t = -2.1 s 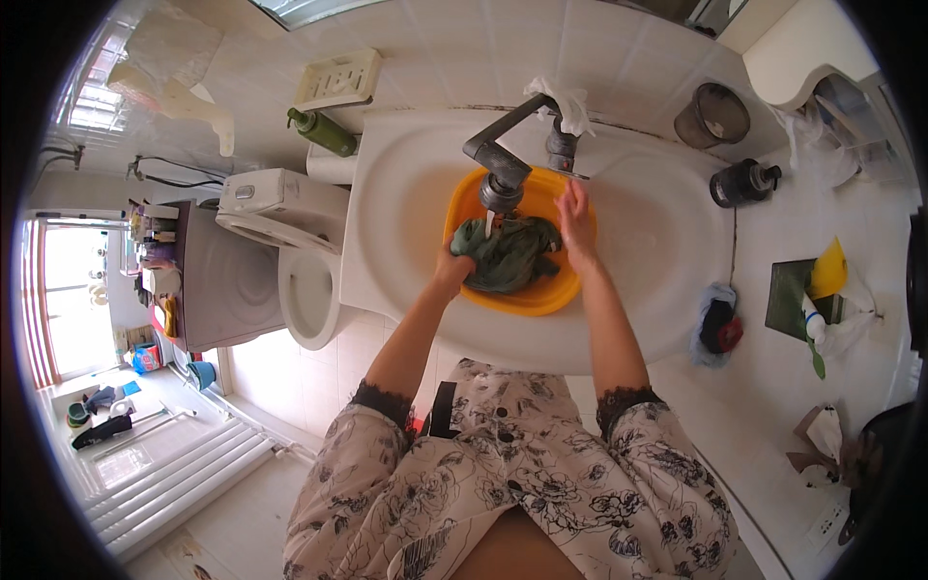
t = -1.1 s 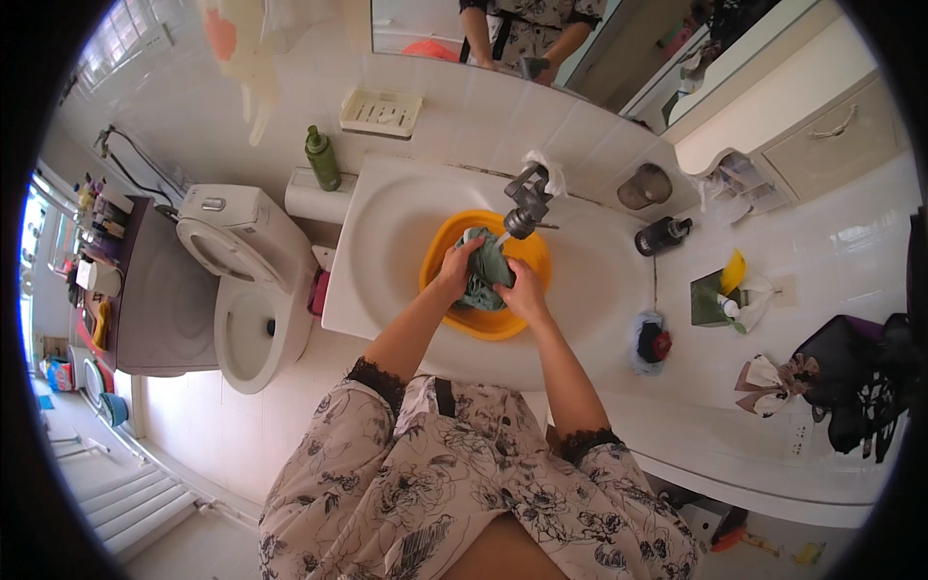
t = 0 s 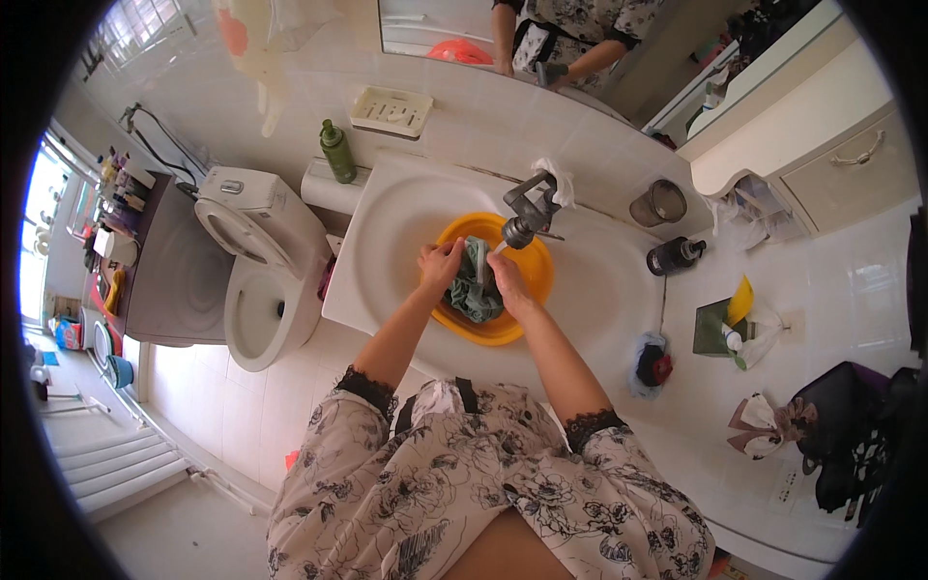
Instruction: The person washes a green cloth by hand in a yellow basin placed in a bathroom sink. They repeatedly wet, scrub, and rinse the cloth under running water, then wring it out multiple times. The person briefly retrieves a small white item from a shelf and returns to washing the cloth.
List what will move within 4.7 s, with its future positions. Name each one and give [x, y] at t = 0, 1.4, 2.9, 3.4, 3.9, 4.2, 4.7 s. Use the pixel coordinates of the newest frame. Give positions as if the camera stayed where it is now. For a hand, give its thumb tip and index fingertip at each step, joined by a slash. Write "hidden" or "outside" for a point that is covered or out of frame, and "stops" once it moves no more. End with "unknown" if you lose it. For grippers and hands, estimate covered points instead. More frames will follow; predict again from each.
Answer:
green cloth garment: [474, 281] [472, 288] [481, 300] [481, 301] [491, 300] [516, 288] [542, 237]
left hand: [465, 250]/[455, 246] [460, 293]/[444, 287] [468, 295]/[458, 287] [472, 319]/[460, 302] [468, 292]/[464, 278] [494, 290]/[484, 283] [480, 226]/[486, 172]
right hand: [489, 257]/[481, 258] [504, 236]/[489, 234] [524, 308]/[522, 287] [514, 330]/[517, 317] [534, 292]/[528, 290] [563, 262]/[549, 259] [642, 183]/[622, 179]

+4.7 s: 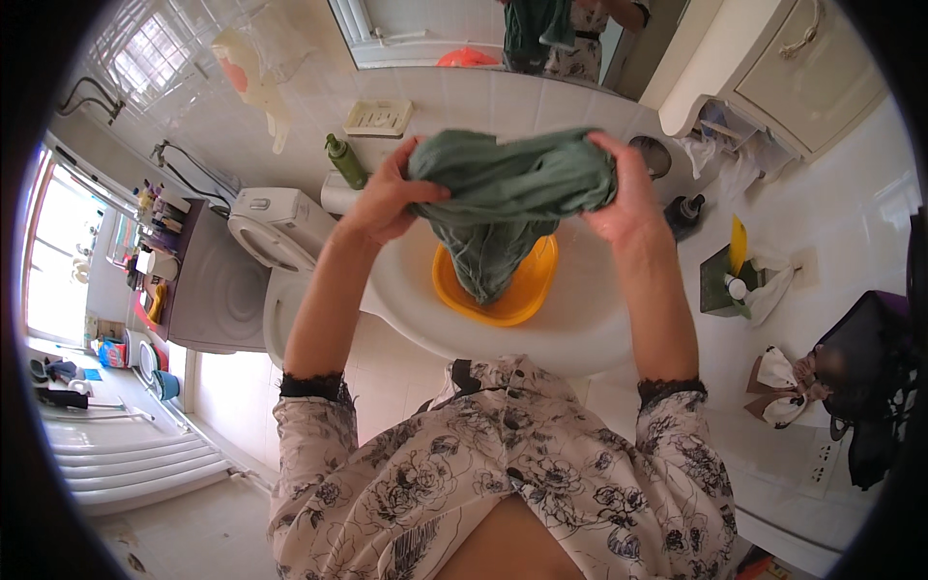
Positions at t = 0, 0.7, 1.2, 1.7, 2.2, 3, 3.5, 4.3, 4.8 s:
green cloth garment: [505, 196] [509, 252] [487, 278] [486, 272] [524, 248] [462, 257] [476, 274] [490, 270] [482, 269]
left hand: [446, 194]/[448, 148] [449, 230]/[455, 227] [493, 234]/[480, 227] [472, 241]/[471, 238] [506, 289]/[511, 263] [444, 260]/[458, 230] [429, 247]/[447, 245] [473, 235]/[477, 233] [443, 233]/[468, 231]
right hand: [592, 129]/[575, 130] [563, 207]/[559, 200] [465, 252]/[469, 236] [507, 224]/[498, 227] [572, 199]/[540, 189] [510, 246]/[477, 250] [517, 256]/[493, 250] [534, 257]/[494, 252] [515, 248]/[494, 240]

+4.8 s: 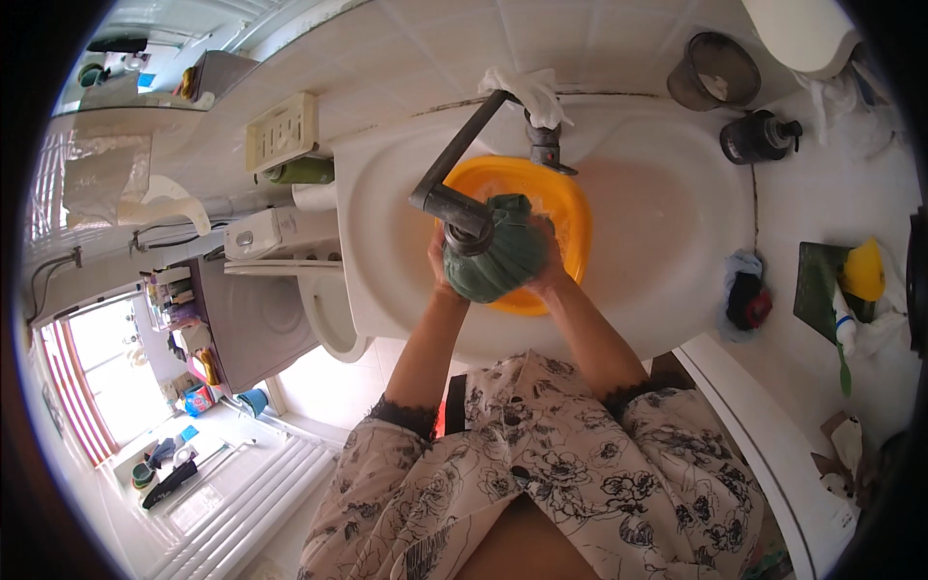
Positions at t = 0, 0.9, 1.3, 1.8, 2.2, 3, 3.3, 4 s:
green cloth garment: [497, 254] [496, 285] [563, 261] [571, 282] [555, 282] [484, 298] [511, 304] [560, 253]
yellow plastic basin: [512, 236] [512, 236] [509, 235] [500, 233] [476, 250] [400, 290] [434, 287] [525, 232]
left hand: [433, 223]/[465, 206] [513, 245]/[515, 246] [475, 230]/[466, 224] [442, 261]/[433, 256] [409, 273]/[405, 269] [393, 228]/[373, 235] [418, 246]/[397, 235] [454, 250]/[443, 242]
right hand: [534, 212]/[502, 209] [503, 335]/[497, 318] [621, 246]/[597, 236] [612, 265]/[582, 259] [587, 263]/[557, 259] [506, 281]/[474, 300] [540, 281]/[504, 289] [566, 269]/[574, 250]

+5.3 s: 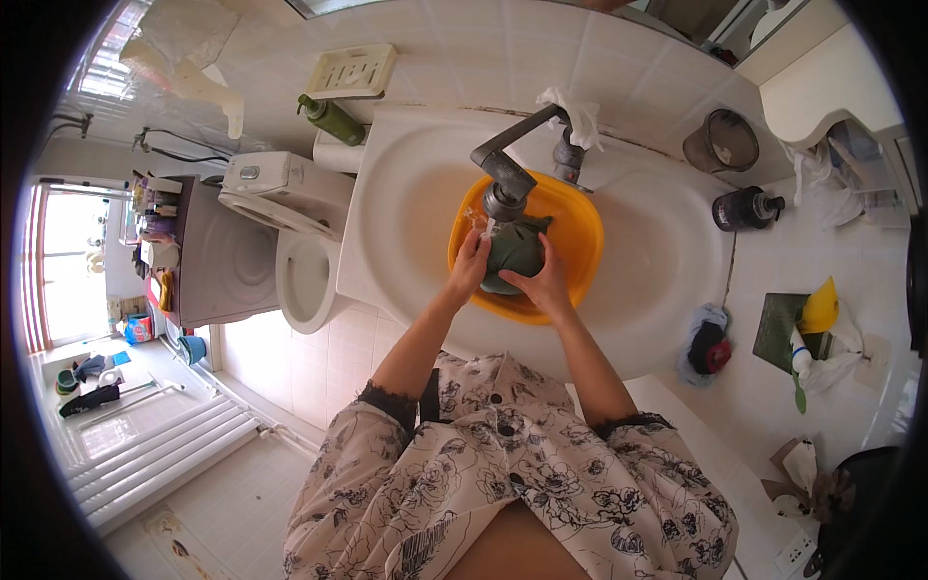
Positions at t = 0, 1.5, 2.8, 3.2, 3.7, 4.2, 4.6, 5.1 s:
green cloth garment: [513, 254] [513, 260] [536, 260] [510, 266] [498, 255] [505, 259] [517, 254] [519, 254]
left hand: [487, 236]/[490, 236] [499, 227]/[497, 225] [534, 223]/[535, 227] [518, 220]/[521, 225] [485, 225]/[511, 216] [497, 217]/[508, 211] [475, 219]/[472, 222] [490, 217]/[489, 210]
right hand: [505, 270]/[537, 240] [538, 236]/[547, 250] [593, 247]/[592, 252] [526, 254]/[526, 244] [532, 245]/[541, 234] [546, 226]/[544, 221] [570, 218]/[568, 213] [575, 178]/[567, 176]

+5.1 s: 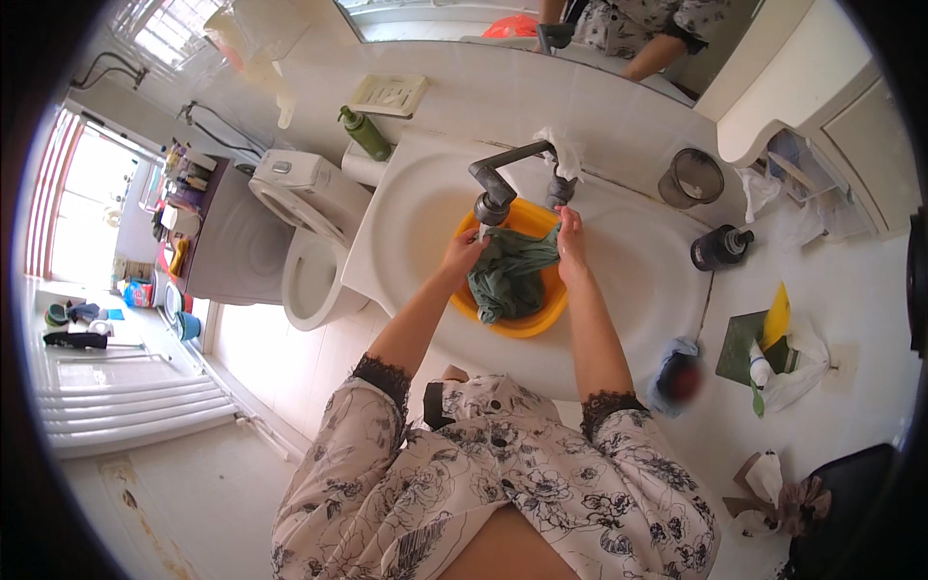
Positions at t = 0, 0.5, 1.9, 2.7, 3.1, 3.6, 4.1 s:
green cloth garment: [509, 271] [497, 276] [509, 248] [488, 286] [505, 272] [514, 267] [503, 275]
left hand: [488, 236]/[488, 231] [473, 245]/[468, 241] [403, 189]/[449, 194] [453, 222]/[469, 239] [489, 255]/[500, 241] [499, 298]/[480, 289] [432, 245]/[440, 249]
right hand: [564, 207]/[559, 207] [537, 268]/[533, 263] [678, 202]/[664, 183] [571, 209]/[568, 199] [556, 274]/[555, 259] [523, 285]/[527, 285] [590, 276]/[581, 279]

